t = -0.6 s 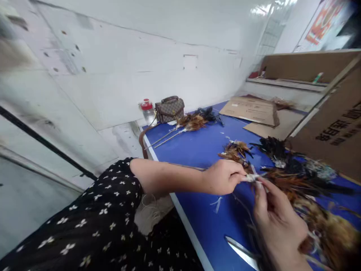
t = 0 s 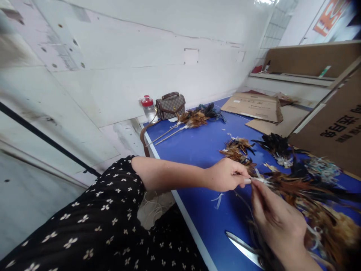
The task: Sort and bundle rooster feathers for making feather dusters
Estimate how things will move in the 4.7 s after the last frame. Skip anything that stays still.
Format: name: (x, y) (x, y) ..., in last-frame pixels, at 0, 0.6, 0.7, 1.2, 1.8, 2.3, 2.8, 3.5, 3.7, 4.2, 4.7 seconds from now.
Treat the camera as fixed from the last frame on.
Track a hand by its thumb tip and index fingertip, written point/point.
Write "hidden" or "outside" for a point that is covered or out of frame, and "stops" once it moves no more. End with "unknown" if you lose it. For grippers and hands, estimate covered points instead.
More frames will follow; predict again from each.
feather duster on a wooden stick: (257, 181) (250, 181) (250, 183) (246, 177) (257, 170) (257, 202) (252, 176) (281, 216) (281, 217) (257, 178) (245, 188)
left hand: (253, 185)/(246, 187) (243, 184)/(252, 174) (241, 185)/(252, 180) (231, 179)/(237, 178) (246, 166)/(245, 170) (252, 199)/(245, 198) (244, 179)/(242, 179) (293, 228)/(267, 213) (290, 229)/(270, 212) (252, 179)/(257, 169) (240, 188)/(247, 183)
right hand: (253, 191)/(254, 183) (255, 185)/(250, 181) (254, 185)/(249, 182) (251, 200)/(251, 205) (247, 183)/(246, 193) (257, 185)/(256, 195) (250, 184)/(249, 190) unknown

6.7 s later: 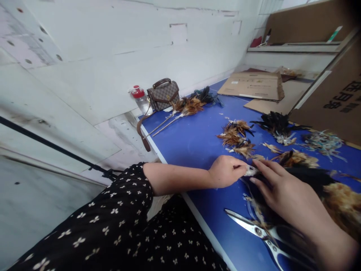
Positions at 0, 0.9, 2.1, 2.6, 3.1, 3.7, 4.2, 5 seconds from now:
feather duster on a wooden stick: (250, 171) (247, 181) (210, 113) (210, 121) (206, 118) stops
left hand: (247, 168)/(245, 178) (237, 170)/(234, 169) (194, 123)/(197, 125) (201, 125)/(198, 121) (210, 124)/(211, 119) unknown

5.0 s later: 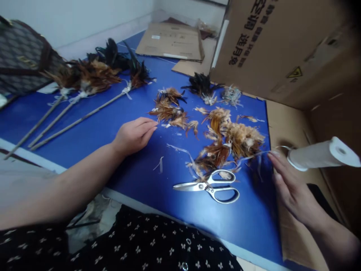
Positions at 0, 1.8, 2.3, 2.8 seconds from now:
silver scissors: (205, 186) hidden hidden (208, 211)
left hand: (154, 130)/(158, 126) (141, 106)/(144, 104) (142, 106)/(147, 107) (144, 109)/(147, 111)

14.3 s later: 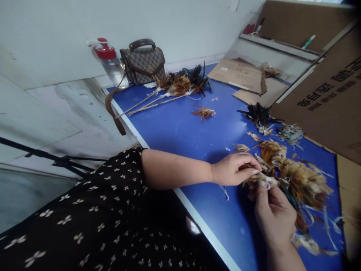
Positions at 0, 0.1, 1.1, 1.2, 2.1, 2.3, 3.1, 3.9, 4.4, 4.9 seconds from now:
small tan feather tuft with white string: (262, 180) (263, 180) (253, 166) (254, 167) (246, 152) (245, 152) (253, 168) (253, 171) (253, 170) (257, 176)
left hand: (260, 173)/(258, 172) (260, 172)/(259, 172) (259, 168)/(246, 176) (258, 168)/(246, 175) (246, 159)/(242, 162) (245, 158)/(243, 161) (256, 176)/(247, 176) (253, 174)/(248, 177) (251, 175)/(248, 174) (252, 182)/(250, 180)
right hand: (260, 181)/(253, 187) (259, 181)/(254, 188) (266, 181)/(261, 180) (260, 181)/(255, 179) (270, 194)/(266, 196) (255, 195)/(255, 198) (270, 186)/(267, 186) (263, 184)/(259, 186) (264, 182)/(267, 184) (255, 180)/(255, 181)

